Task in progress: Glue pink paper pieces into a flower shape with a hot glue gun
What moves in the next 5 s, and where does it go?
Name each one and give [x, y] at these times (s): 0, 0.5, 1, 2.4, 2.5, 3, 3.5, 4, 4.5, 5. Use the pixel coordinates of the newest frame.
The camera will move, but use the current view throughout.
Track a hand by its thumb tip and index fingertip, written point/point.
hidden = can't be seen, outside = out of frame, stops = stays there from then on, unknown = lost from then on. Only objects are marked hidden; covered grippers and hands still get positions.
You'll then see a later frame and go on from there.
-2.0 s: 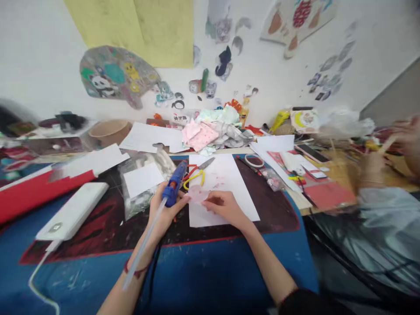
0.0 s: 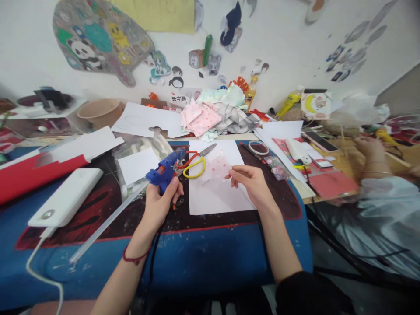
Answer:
pink dotted flower-shaped cutout: [219, 168] [219, 169] [202, 187] [198, 187] [198, 187] [198, 187] [197, 186] [198, 187] [198, 189] [208, 181]
left hand: [177, 177]/[179, 177] [178, 177]/[179, 177] [188, 185]/[179, 177] stops
right hand: [229, 172]/[228, 173] [229, 174]/[231, 174] [213, 186]/[213, 186] [225, 171]/[227, 179] [228, 172]/[230, 178] [229, 174]/[222, 171] [231, 169]/[231, 187] [230, 167]/[224, 176] [202, 191]/[203, 189] [214, 179]/[216, 191]

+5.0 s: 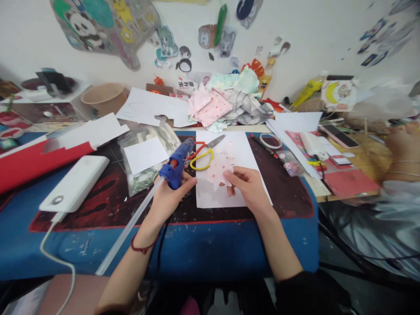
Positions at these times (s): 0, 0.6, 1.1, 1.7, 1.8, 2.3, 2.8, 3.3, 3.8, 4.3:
blue hot glue gun: [177, 164] [176, 163] [178, 163] [178, 163] [178, 162] [177, 162] [176, 162] [173, 161] [166, 163] [169, 162]
pink dotted flower-shaped cutout: [217, 174] [201, 188] [205, 190] [206, 188] [206, 189] [205, 188] [203, 186] stops
left hand: [196, 178]/[188, 177] [201, 181]/[184, 171] [195, 178]/[184, 173] [194, 178]/[179, 172] [194, 178]/[179, 172] [194, 178]/[179, 171] [193, 177]/[179, 172] [192, 176]/[178, 172] [190, 174]/[176, 167] [192, 175]/[178, 167]
right hand: [224, 172]/[226, 184] [204, 187]/[208, 195] [210, 188]/[214, 198] [217, 192]/[218, 194] [219, 192]/[219, 194] [212, 194]/[215, 193] [229, 185]/[229, 192] [217, 191]/[216, 190] [207, 197]/[209, 198] [202, 186]/[211, 193]

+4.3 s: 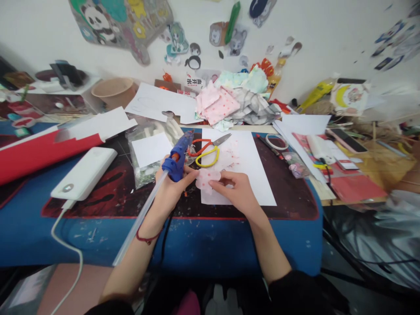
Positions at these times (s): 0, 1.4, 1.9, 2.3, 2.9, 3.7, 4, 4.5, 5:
blue hot glue gun: [177, 157] [189, 160] [189, 160] [194, 162] [197, 163] [198, 164] [198, 164] [192, 161] [187, 160]
pink dotted flower-shaped cutout: [207, 180] [213, 177] [213, 175] [213, 181] [214, 182] [215, 183] [215, 183] [219, 181] [227, 184]
left hand: [199, 170]/[185, 162] [204, 176]/[191, 168] [204, 177]/[191, 168] [206, 182]/[193, 170] [208, 181]/[196, 170] [208, 182]/[197, 171] [208, 181]/[197, 171] [204, 178]/[192, 169] [198, 170]/[192, 167]
right hand: [208, 182]/[216, 190] [214, 179]/[219, 187] [220, 179]/[221, 169] [211, 171]/[212, 171] [214, 175]/[213, 172] [218, 174]/[219, 174] [225, 176]/[223, 173] [228, 177]/[230, 177] [233, 179]/[236, 186]

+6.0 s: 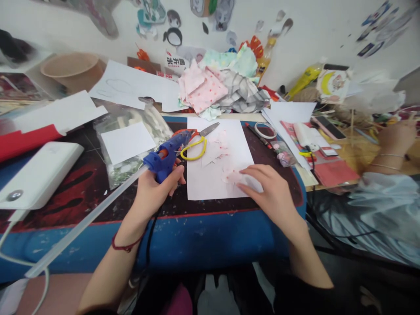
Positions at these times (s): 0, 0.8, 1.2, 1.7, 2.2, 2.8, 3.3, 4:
blue hot glue gun: [168, 155] [168, 155] [168, 155] [169, 156] [170, 157] [195, 172] stops
pink dotted flower-shaped cutout: [236, 179] [230, 178] [226, 178] [224, 177] [226, 175] [228, 175] stops
left hand: [181, 167]/[179, 164] [182, 167]/[179, 164] [182, 167]/[179, 164] [182, 167]/[180, 165] [183, 168]/[181, 165] [200, 181]/[189, 189] [201, 181]/[191, 187] [201, 179]/[191, 186]
right hand: [241, 183]/[241, 173] [235, 189]/[229, 180] [225, 183]/[225, 174] [228, 175]/[226, 176] [231, 174]/[228, 173] [230, 171]/[231, 172] stops

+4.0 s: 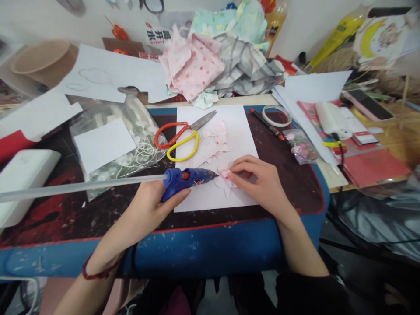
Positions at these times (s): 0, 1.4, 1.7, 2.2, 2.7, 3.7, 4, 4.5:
blue hot glue gun: [185, 179] [179, 159] [181, 159] [178, 159] [178, 159] [179, 154] [172, 150] [182, 142]
pink dotted flower-shaped cutout: [225, 179] [223, 162] [224, 163] [223, 165] [221, 166] [224, 157] [249, 153] [223, 148]
left hand: [187, 188]/[178, 195] [183, 171]/[180, 183] [185, 168]/[182, 180] [182, 168]/[178, 181] [183, 168]/[177, 181] [183, 166]/[176, 181] [174, 161]/[175, 177] [190, 153]/[180, 176]
right hand: [229, 174]/[228, 175] [225, 158]/[226, 161] [227, 159]/[227, 162] [228, 161]/[227, 166] [229, 162]/[227, 167] [232, 154]/[230, 157] [260, 143]/[258, 144] [226, 142]/[225, 145]

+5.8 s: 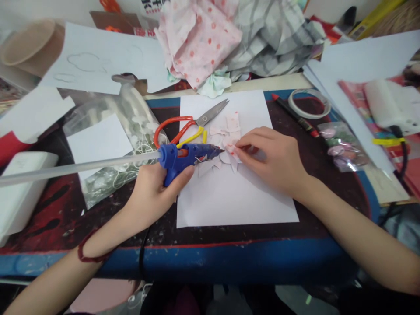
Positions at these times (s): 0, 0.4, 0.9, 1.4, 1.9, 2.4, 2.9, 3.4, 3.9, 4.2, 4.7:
blue hot glue gun: [185, 157] [185, 157] [185, 156] [183, 155] [185, 154] [192, 160] [195, 162] [192, 159] [189, 157] [188, 157] [183, 153]
left hand: [190, 169]/[166, 193] [188, 168]/[166, 188] [189, 167]/[167, 188] [187, 167]/[170, 194] [189, 166]/[170, 194] [194, 171]/[175, 196] [197, 172]/[177, 197] [197, 169]/[175, 196] [195, 169]/[174, 196] [193, 168]/[172, 197] [189, 166]/[172, 190]

